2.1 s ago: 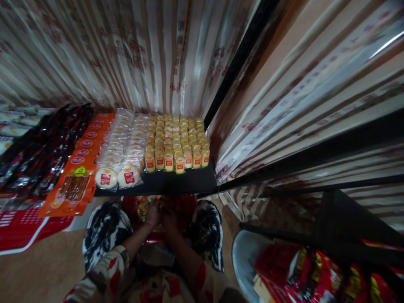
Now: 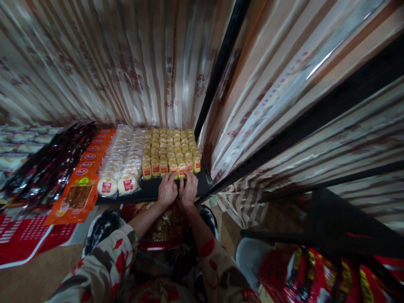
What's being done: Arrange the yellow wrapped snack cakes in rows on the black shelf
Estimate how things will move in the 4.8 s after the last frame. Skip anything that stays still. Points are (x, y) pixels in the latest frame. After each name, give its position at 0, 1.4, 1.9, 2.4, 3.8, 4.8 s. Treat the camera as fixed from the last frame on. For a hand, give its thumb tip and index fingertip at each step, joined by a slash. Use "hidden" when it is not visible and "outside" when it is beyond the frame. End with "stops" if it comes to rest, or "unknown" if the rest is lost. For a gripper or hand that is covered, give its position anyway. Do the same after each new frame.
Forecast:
yellow wrapped snack cake: hidden hidden hidden (161, 210) (193, 177) (191, 171)

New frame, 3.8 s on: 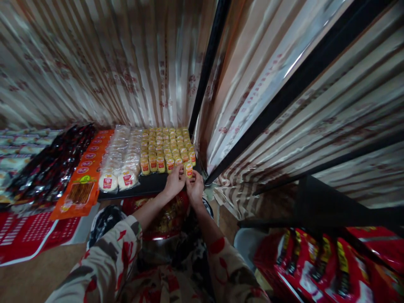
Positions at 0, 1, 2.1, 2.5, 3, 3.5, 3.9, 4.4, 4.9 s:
yellow wrapped snack cake: hidden hidden hidden hidden hidden (155, 207) (156, 182) (161, 172) (162, 168)
right hand: (188, 177)/(191, 172) (187, 170)/(189, 165) (163, 206)/(159, 204) (163, 207)/(160, 207) (164, 209)/(160, 210) (160, 212)/(159, 208) (161, 191)/(160, 182) (163, 183)/(163, 170) (166, 183)/(163, 173)

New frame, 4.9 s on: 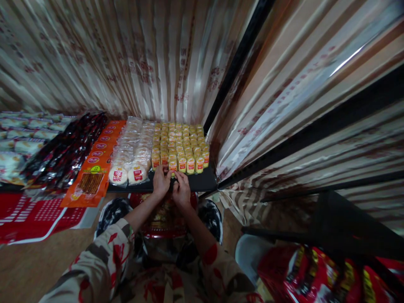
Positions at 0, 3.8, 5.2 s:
yellow wrapped snack cake: hidden (162, 202) (164, 166)
right hand: (177, 183)/(175, 172) (165, 207)/(164, 202) (178, 185)/(174, 172)

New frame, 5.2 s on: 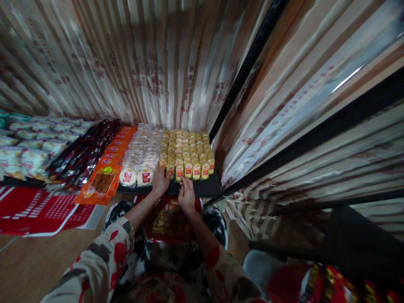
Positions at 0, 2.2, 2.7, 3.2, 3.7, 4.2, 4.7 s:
yellow wrapped snack cake: hidden hidden hidden hidden (165, 208) (171, 207) (163, 196)

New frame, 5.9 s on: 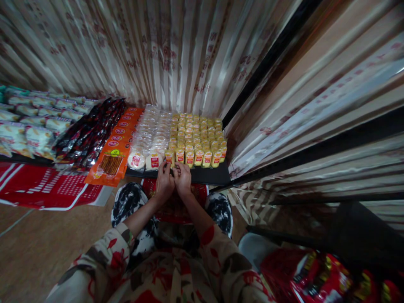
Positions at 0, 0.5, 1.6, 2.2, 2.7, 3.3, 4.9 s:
left hand: (170, 175)/(172, 162) (173, 172)/(175, 162) (172, 172)/(177, 164) (181, 159)/(181, 151) (182, 158)/(182, 154) (174, 167)/(175, 157) (165, 208)/(166, 209)
right hand: (176, 168)/(174, 164) (180, 168)/(179, 160) (181, 167)/(180, 157) (190, 169)/(190, 166) (188, 169)/(187, 165) (191, 168)/(191, 165) (173, 206)/(168, 205)

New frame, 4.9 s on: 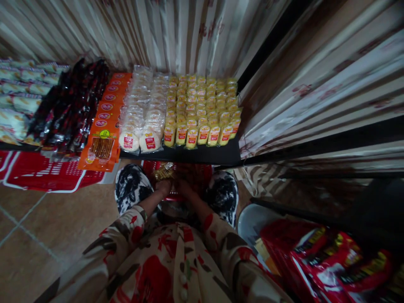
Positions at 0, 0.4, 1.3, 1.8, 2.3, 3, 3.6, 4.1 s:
yellow wrapped snack cake: hidden (174, 177) (195, 175) (198, 173) (201, 163) (235, 146) (252, 133) (245, 132)
left hand: (169, 188)/(170, 187) (173, 180)/(174, 177) (185, 180)/(191, 170) (190, 180)/(192, 172) (199, 173)/(198, 169) (235, 144)/(237, 135) (251, 130)/(255, 124) (244, 131)/(245, 128)
right hand: (177, 184)/(172, 184) (180, 180)/(177, 173) (192, 176)/(195, 169) (202, 173)/(198, 167) (203, 172)/(205, 165) (234, 158)/(245, 146) (236, 155)/(251, 141) (229, 153)/(241, 138)

